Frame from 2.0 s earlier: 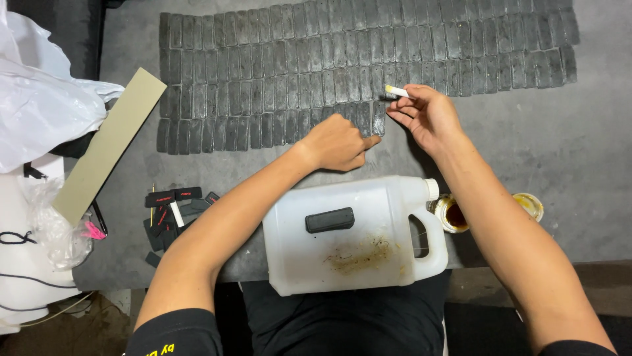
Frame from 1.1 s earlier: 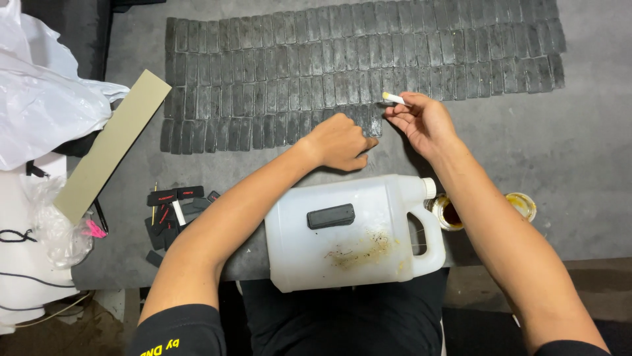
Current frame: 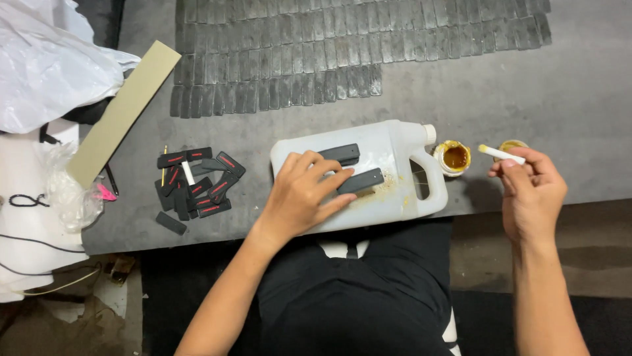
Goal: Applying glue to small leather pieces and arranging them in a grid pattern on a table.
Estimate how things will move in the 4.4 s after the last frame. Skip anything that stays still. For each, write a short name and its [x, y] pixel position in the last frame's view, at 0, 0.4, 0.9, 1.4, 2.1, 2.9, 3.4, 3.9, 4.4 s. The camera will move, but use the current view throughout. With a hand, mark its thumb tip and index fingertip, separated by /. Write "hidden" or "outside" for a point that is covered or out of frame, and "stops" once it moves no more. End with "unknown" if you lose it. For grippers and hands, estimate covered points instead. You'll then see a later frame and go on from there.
white glue applicator stick: [501, 154] [462, 155] [485, 162] [473, 172] [384, 185] [381, 179] [391, 191] [364, 200] [368, 187]
dark rectangular leather piece: [359, 181] [370, 191] [367, 188] [369, 188] [368, 189] [367, 190] [368, 188] [364, 189] [360, 190]
left hand: [354, 193]/[350, 169] [360, 201]/[355, 188] [359, 199]/[352, 186] [350, 196]/[348, 184] [350, 198]/[346, 189] [347, 197]/[341, 190] [347, 197]/[341, 191] [332, 193]/[339, 189] [324, 191]/[335, 184]
right hand: [504, 159]/[508, 154] [461, 156]/[466, 152] [497, 147]/[497, 165] [481, 166]/[482, 170] [393, 187]/[391, 182] [385, 181]/[383, 180] [396, 187]/[393, 189] [373, 202]/[370, 203] [372, 190]/[370, 190]

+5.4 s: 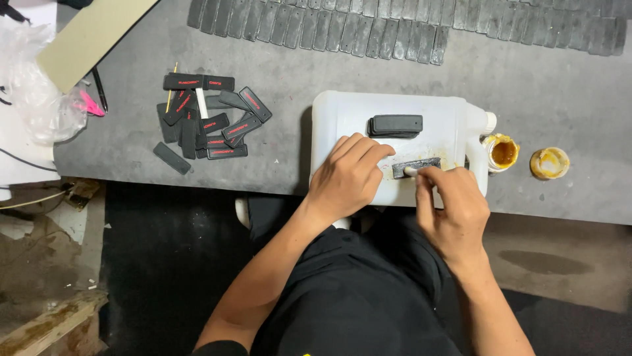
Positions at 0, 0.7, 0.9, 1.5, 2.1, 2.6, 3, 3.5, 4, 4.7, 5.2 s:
white glue applicator stick: [414, 172] [447, 166] [435, 161] [466, 188] [510, 186] [552, 52] [485, 31] [488, 42] [492, 45] [485, 37] [480, 32]
dark rectangular leather piece: [416, 168] [416, 167] [417, 168] [419, 168] [459, 165] [519, 58] [469, 51] [463, 52] [461, 53] [458, 55] [450, 53]
left hand: [370, 159]/[391, 153] [391, 169]/[396, 158] [394, 171]/[397, 159] [396, 176]/[397, 165] [437, 175]/[439, 164] [518, 67]/[505, 63] [472, 54]/[454, 53] [451, 72]/[444, 60] [455, 72]/[453, 67] [428, 34]/[434, 29] [350, 122]/[356, 114]
right hand: [418, 177]/[414, 176] [462, 167]/[460, 167] [448, 161]/[446, 162] [478, 188]/[475, 187] [527, 190]/[520, 181] [567, 58]/[562, 53] [501, 31]/[495, 29] [503, 41]/[497, 40] [507, 44]/[500, 43] [503, 34]/[494, 35] [497, 31]/[488, 31]

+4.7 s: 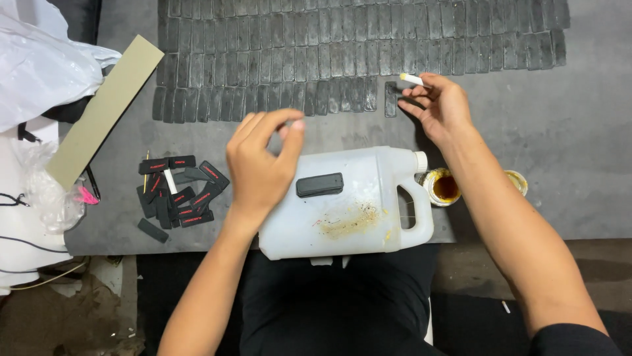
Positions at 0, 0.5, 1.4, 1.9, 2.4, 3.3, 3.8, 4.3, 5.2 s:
white glue applicator stick: [412, 79] [407, 75] [399, 85] [400, 95] [459, 173] [463, 205] [386, 229] [328, 228] [328, 228]
dark rectangular leather piece: [320, 184] [320, 184] [320, 184] [321, 183] [340, 220] [342, 218] [340, 222] [334, 225] [334, 225]
left hand: [298, 124]/[303, 118] [257, 200]/[265, 190] [263, 209]/[270, 201] [306, 197]/[300, 178] [332, 236]/[322, 215] [326, 233]/[320, 218] [321, 235]/[317, 222] [292, 227]/[300, 213] [289, 229]/[291, 211]
right hand: [426, 75]/[421, 76] [421, 73]/[415, 73] [413, 82]/[408, 82] [417, 93]/[411, 94] [466, 173]/[468, 169] [470, 203]/[472, 206] [400, 230]/[399, 221] [340, 229]/[339, 226] [335, 228]/[330, 225]

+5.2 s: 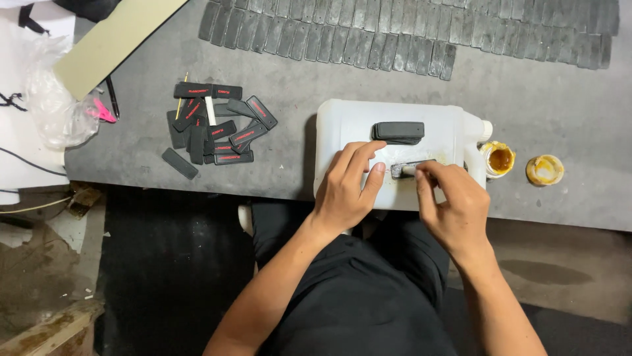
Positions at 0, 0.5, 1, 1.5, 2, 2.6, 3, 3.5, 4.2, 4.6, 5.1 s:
white glue applicator stick: [411, 170] [411, 179] [426, 161] [428, 164] [433, 167] [437, 164] [430, 176] [421, 179] [417, 165] [408, 168] [447, 177]
left hand: [382, 162]/[384, 143] [381, 161]/[384, 144] [380, 162]/[384, 145] [387, 182]/[393, 160] [387, 177]/[394, 166] [387, 176]/[394, 166] [387, 175]/[394, 166] [386, 175]/[393, 166] [370, 166]/[388, 154] [361, 164]/[385, 152] [383, 174]/[390, 159]
right hand: [418, 170]/[415, 167] [422, 180]/[419, 178] [433, 162]/[431, 159] [442, 167]/[439, 165] [444, 167]/[442, 166] [444, 168]/[440, 167] [443, 175]/[439, 174] [435, 180]/[433, 179] [427, 166]/[423, 164] [416, 172]/[411, 168] [462, 179]/[458, 178]

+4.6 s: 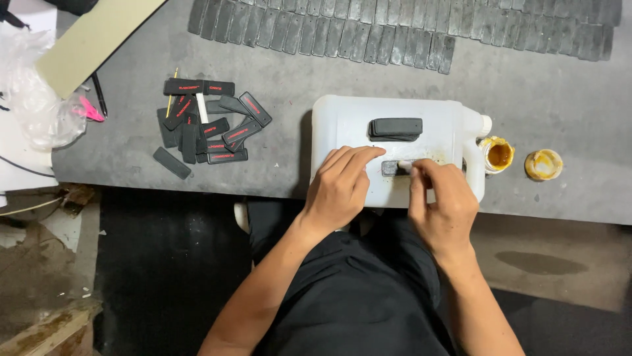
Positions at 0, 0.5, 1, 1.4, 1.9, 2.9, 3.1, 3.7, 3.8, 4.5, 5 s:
white glue applicator stick: [407, 166] [446, 175] [481, 198] [517, 170] [527, 101] [495, 55] [490, 51] [490, 32] [490, 32] [522, 46] [527, 151]
dark rectangular leather piece: [403, 168] [407, 167] [435, 166] [496, 140] [515, 84] [469, 59] [464, 55] stops
dark rectangular leather piece: [397, 128] [397, 128] [397, 128] [397, 128] [397, 128] [397, 128] [397, 128] [397, 128] [397, 128] [402, 125] [421, 169]
left hand: [358, 163]/[383, 151] [381, 173]/[388, 157] [422, 182]/[416, 167] [496, 161]/[484, 148] [549, 133]/[523, 110] [409, 159]/[404, 152] [406, 158]/[402, 152] [401, 158]/[398, 152] [400, 159]/[397, 153] [400, 133]/[397, 107] [419, 180]/[418, 149]
right hand: [415, 170]/[410, 166] [462, 176]/[457, 176] [505, 199]/[496, 192] [541, 172]/[529, 165] [551, 102]/[541, 97] [506, 54]/[505, 54] [503, 52]/[500, 49] [503, 32]/[501, 29] [504, 32]/[503, 29] [539, 48]/[534, 48] [542, 150]/[538, 148]

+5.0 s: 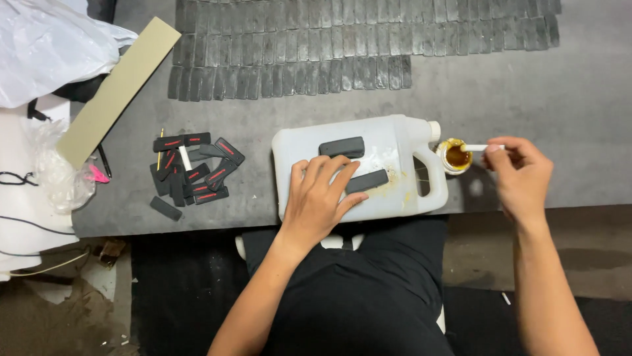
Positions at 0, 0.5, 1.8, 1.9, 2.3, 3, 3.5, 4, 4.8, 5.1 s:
white glue applicator stick: [480, 147] [466, 152] [354, 185] [360, 177] [349, 189] [359, 191] [383, 174] [387, 179] [385, 182] [393, 180]
left hand: [365, 191]/[354, 164] [355, 190]/[349, 179] [319, 184]/[331, 170] stops
right hand: [492, 144]/[490, 143] [475, 148]/[474, 150] [364, 183]/[362, 182] [365, 178]/[362, 179] [360, 185]/[357, 185] [373, 189]/[370, 188] [392, 174]/[390, 174] [398, 177]/[395, 177] [397, 183]/[389, 184] [401, 179]/[397, 180]

